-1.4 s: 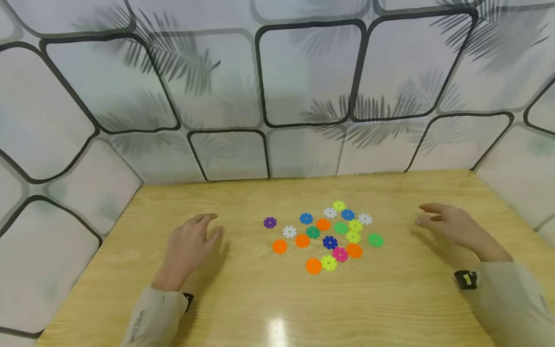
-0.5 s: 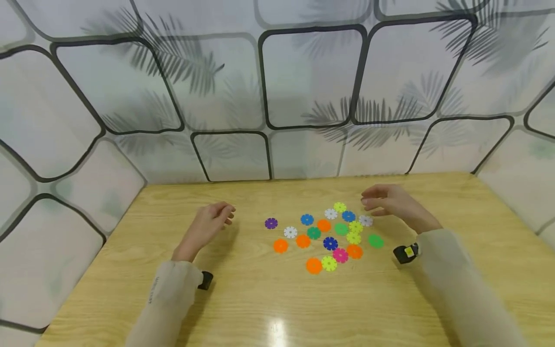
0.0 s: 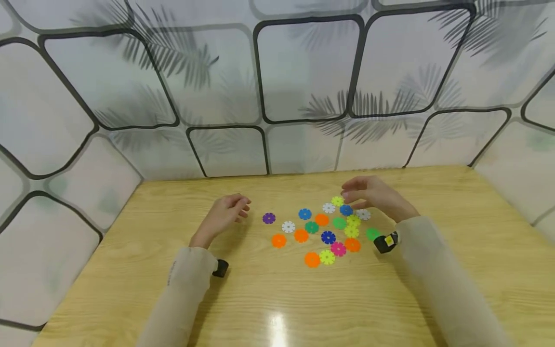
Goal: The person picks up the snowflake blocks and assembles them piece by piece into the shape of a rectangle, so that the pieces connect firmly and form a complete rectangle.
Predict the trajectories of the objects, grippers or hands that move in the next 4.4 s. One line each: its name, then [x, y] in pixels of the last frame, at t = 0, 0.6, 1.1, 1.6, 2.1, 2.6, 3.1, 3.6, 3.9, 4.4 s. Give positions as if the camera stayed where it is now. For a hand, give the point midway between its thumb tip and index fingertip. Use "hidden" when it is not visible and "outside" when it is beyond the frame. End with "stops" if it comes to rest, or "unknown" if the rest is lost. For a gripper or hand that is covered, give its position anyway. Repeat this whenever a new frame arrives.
left hand: [250, 201] [254, 201] [256, 203] [261, 202] [264, 210] [269, 216] [271, 218] [269, 217] [271, 210] [273, 206]
right hand: [343, 192] [322, 193] [310, 196] [303, 199] [301, 211] [302, 216] [303, 216] [304, 212] [304, 209] [303, 206]

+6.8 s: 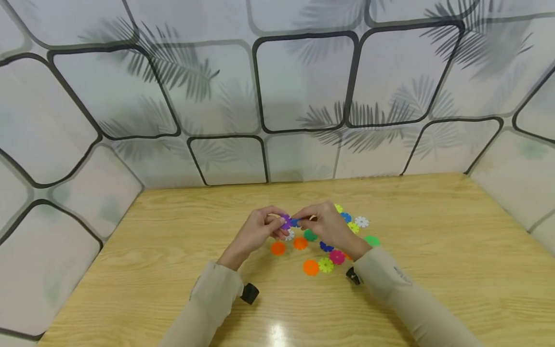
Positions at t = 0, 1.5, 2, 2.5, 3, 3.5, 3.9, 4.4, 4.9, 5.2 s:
purple snowflake block: [285, 223] [286, 220] [277, 218] [274, 220] [274, 223] stops
blue snowflake block: [294, 223] [295, 218] [288, 218] [285, 217] [283, 220] stops
right hand: [295, 221] [297, 218] [291, 218] [293, 214] [296, 222] [292, 223] [291, 225] [287, 233] [284, 233] [288, 229]

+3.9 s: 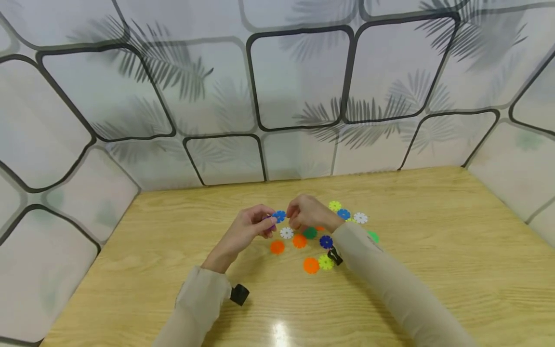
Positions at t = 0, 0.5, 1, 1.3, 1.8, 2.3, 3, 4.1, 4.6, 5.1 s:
purple snowflake block: [271, 221] [271, 224] [272, 225] [270, 223] hidden hidden hidden [279, 234] stops
blue snowflake block: [279, 216] [280, 217] [279, 218] [279, 219] [279, 220] [279, 220] [280, 220] [285, 226] stops
white snowflake block: [286, 232] [286, 232] [285, 232] [287, 229] [292, 221] [296, 217] [301, 219] [297, 220] stops
left hand: [276, 220] [276, 220] [277, 220] [277, 220] [278, 221] [279, 221] [278, 221] [284, 228] stops
right hand: [290, 223] [286, 231] [284, 231] [287, 227] [290, 219] [295, 214] [301, 214] [297, 215] stops

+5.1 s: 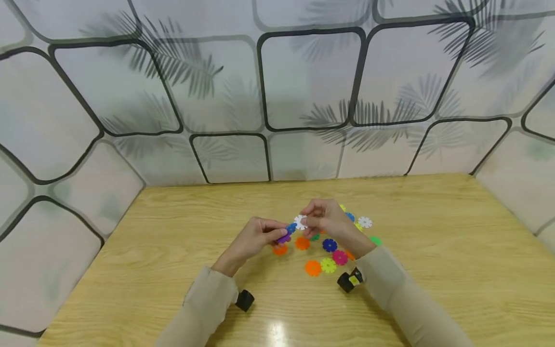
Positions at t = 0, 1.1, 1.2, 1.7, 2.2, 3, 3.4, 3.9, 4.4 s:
purple snowflake block: [283, 238] [283, 234] [283, 234] [276, 238] [267, 236] [255, 227] stops
blue snowflake block: [290, 228] [290, 224] [290, 224] [285, 228] [276, 228] [263, 220] stops
white snowflake block: [300, 223] [298, 218] [298, 218] [292, 223] [285, 222] [273, 215] stops
left hand: [289, 230] [288, 225] [287, 223] [287, 220] [281, 215] [268, 209] [265, 206] stops
right hand: [300, 219] [300, 215] [300, 215] [295, 220] [293, 220] [279, 235] [276, 240] [278, 249] [277, 246]

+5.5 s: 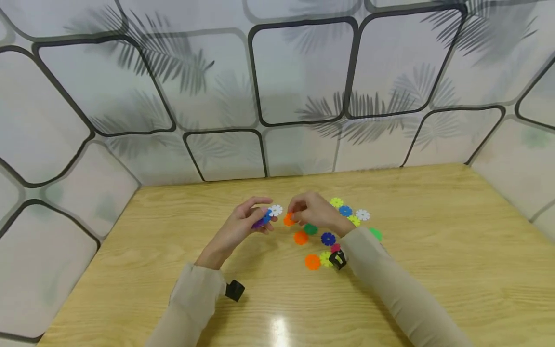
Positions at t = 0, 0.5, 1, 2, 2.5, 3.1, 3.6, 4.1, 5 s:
white snowflake block: [276, 210] [277, 212] [278, 216] [278, 220] [277, 221] [278, 225] [282, 222] stops
left hand: [270, 204] [272, 208] [274, 211] [276, 217] [277, 219] [277, 222] [282, 219] [274, 219] [279, 211]
right hand: [290, 217] [299, 210] [297, 208] [288, 213] [289, 215] [288, 218] [290, 216] stops

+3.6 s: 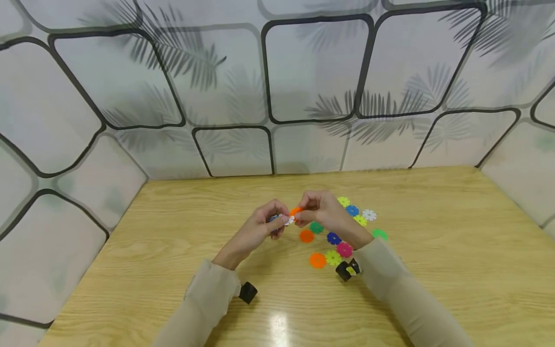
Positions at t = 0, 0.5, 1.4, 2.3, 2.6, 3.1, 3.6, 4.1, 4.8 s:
white snowflake block: [289, 220] [289, 217] [288, 216] [279, 214] stops
orange snowflake block: [296, 211] [298, 208] [296, 208] [287, 206] [285, 204] [286, 205] stops
left hand: [289, 218] [281, 217] [286, 209] [278, 203] [272, 198] [271, 197] [275, 199] [275, 200] [278, 204]
right hand: [297, 214] [299, 211] [297, 211] [301, 221] [303, 225] [304, 227] [305, 232] [305, 238] [303, 236]

